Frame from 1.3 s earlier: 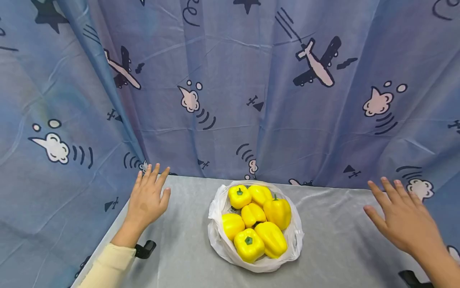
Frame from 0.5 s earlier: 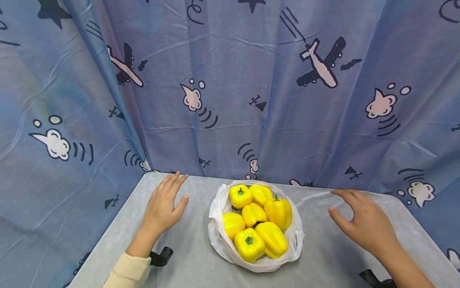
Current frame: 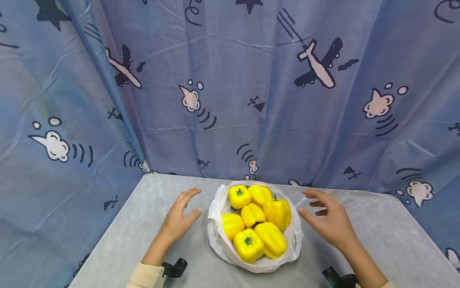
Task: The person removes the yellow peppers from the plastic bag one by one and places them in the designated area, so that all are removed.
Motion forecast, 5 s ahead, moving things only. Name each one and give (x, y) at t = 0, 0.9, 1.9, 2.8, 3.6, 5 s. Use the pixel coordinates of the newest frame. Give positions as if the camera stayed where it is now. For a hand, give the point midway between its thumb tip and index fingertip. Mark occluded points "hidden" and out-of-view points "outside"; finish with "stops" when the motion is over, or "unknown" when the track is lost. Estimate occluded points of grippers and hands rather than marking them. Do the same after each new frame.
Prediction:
yellow bell pepper: (277, 214) (277, 212) (276, 212) (278, 211) (281, 207) (311, 203)
left hand: (209, 199) (231, 209) (231, 210) (228, 212) stops
right hand: (308, 200) (285, 204) (283, 206) (286, 205) (289, 201) (321, 197)

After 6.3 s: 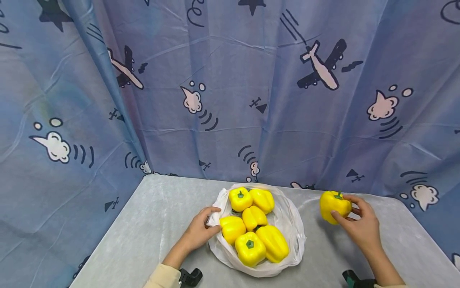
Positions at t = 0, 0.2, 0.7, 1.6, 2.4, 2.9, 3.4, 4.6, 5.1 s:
yellow bell pepper: (335, 207) (334, 207) (330, 210) (328, 213) stops
right hand: (345, 203) (343, 204) (340, 207) (337, 207) (336, 205) (334, 206) (332, 206) (331, 205) (321, 209)

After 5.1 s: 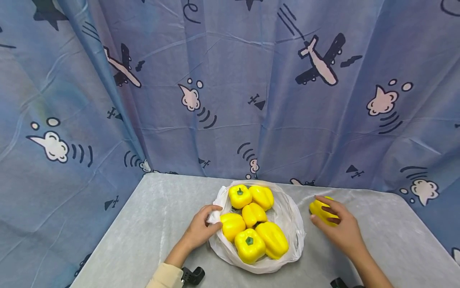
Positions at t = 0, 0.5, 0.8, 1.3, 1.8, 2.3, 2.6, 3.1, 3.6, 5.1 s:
yellow bell pepper: (272, 239) (272, 239) (272, 239) (272, 239) (272, 240) (272, 239) (272, 240) (273, 240) (275, 239) (280, 224)
right hand: (320, 206) (307, 210) (295, 216) (281, 224) (276, 231) (275, 232) (275, 234) (277, 235) (278, 234) (286, 217)

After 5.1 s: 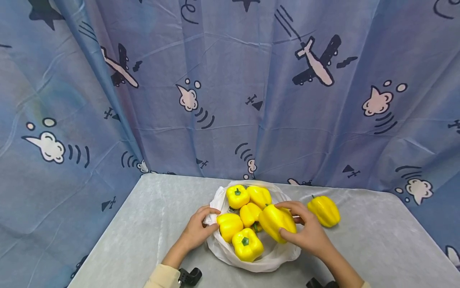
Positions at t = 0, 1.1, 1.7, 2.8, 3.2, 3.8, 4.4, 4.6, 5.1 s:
yellow bell pepper: (277, 223) (303, 203) (332, 196) (357, 201) (358, 206) (353, 212) (352, 214) stops
right hand: (284, 217) (311, 196) (339, 188) (366, 193) (365, 197) (359, 202) stops

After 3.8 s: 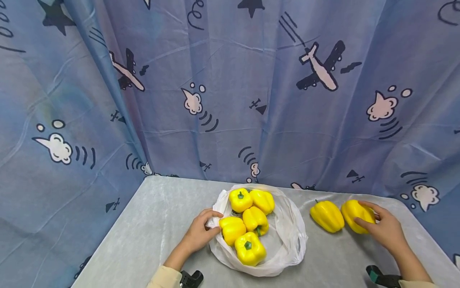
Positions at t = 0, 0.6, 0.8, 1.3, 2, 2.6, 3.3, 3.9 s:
right hand: (363, 207) (361, 210) (361, 210) (361, 208) (354, 206) (336, 209) (313, 218) (290, 226)

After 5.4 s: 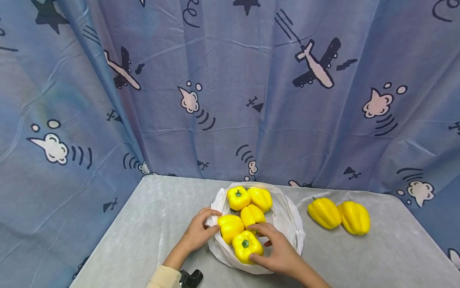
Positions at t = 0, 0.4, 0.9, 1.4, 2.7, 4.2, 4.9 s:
yellow bell pepper: (247, 247) (247, 248) (248, 248) (252, 242) (279, 214) (314, 208) (311, 211)
right hand: (255, 240) (253, 242) (255, 241) (259, 235) (288, 207) (325, 200) (321, 203)

